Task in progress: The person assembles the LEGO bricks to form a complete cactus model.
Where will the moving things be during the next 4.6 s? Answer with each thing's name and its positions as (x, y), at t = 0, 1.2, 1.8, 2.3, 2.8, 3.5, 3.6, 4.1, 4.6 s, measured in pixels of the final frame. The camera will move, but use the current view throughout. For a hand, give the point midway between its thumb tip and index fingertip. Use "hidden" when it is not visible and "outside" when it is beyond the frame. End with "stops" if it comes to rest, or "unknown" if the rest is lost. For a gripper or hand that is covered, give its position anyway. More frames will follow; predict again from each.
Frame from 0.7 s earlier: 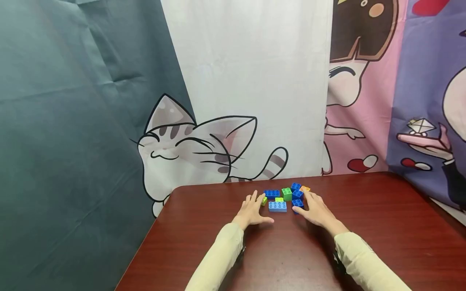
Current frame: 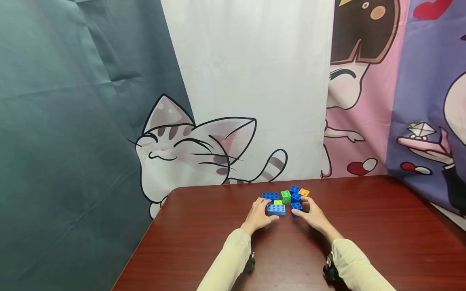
light blue long LEGO brick: (276, 209) (276, 209) (276, 209) (276, 209) (276, 209) (276, 210) (275, 210) (271, 203) (270, 199)
dark blue square LEGO brick: (296, 208) (296, 208) (296, 209) (296, 209) (296, 209) (296, 210) (296, 210) (290, 213) (284, 216)
left hand: (275, 210) (272, 210) (272, 208) (273, 210) (272, 209) (271, 210) (270, 210) (266, 204) (266, 202)
right hand: (298, 205) (298, 208) (298, 208) (298, 207) (298, 207) (298, 207) (298, 207) (293, 209) (285, 213)

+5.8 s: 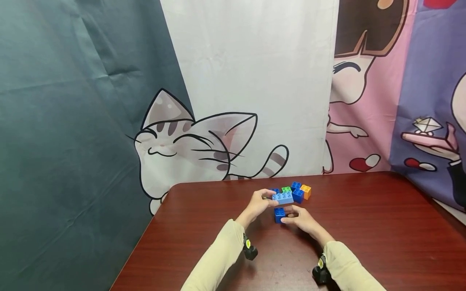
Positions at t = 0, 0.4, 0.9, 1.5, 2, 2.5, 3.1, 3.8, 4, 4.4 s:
light blue long LEGO brick: (283, 198) (285, 204) (285, 207) stops
left hand: (277, 199) (279, 205) (279, 206) stops

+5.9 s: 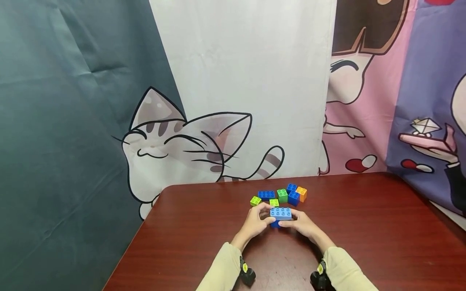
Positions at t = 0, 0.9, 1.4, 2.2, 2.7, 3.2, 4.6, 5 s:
left hand: (275, 215) (275, 215) (275, 215) (275, 214) (273, 214) (264, 207) (257, 201) (257, 203)

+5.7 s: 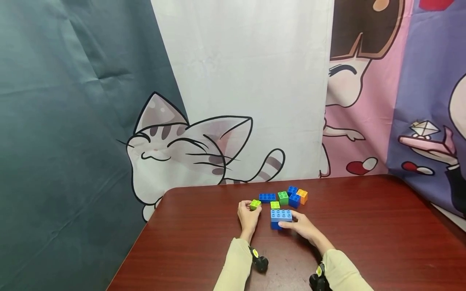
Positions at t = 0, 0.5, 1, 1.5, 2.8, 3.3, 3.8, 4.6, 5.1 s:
lime green square LEGO brick: (256, 205) (254, 205) (256, 208) (257, 210) (275, 209) stops
left hand: (256, 206) (256, 207) (258, 211) (258, 213) (275, 210) stops

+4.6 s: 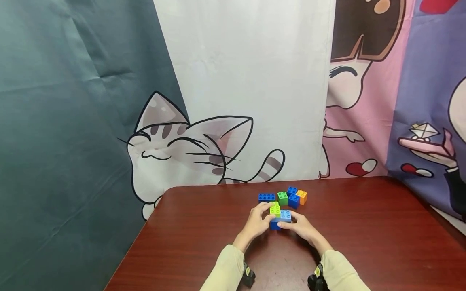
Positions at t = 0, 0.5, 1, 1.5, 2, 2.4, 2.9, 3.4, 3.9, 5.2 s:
left hand: (275, 210) (274, 210) (275, 211) (275, 211) (275, 212) (275, 214) (275, 215) (274, 216) (274, 215) (257, 199)

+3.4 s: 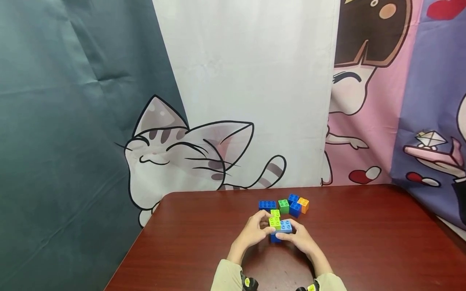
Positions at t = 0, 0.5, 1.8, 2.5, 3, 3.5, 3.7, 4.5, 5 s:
left hand: (275, 225) (275, 224) (257, 206) (266, 205) (266, 206) (265, 207) (264, 208) (261, 207) (260, 208)

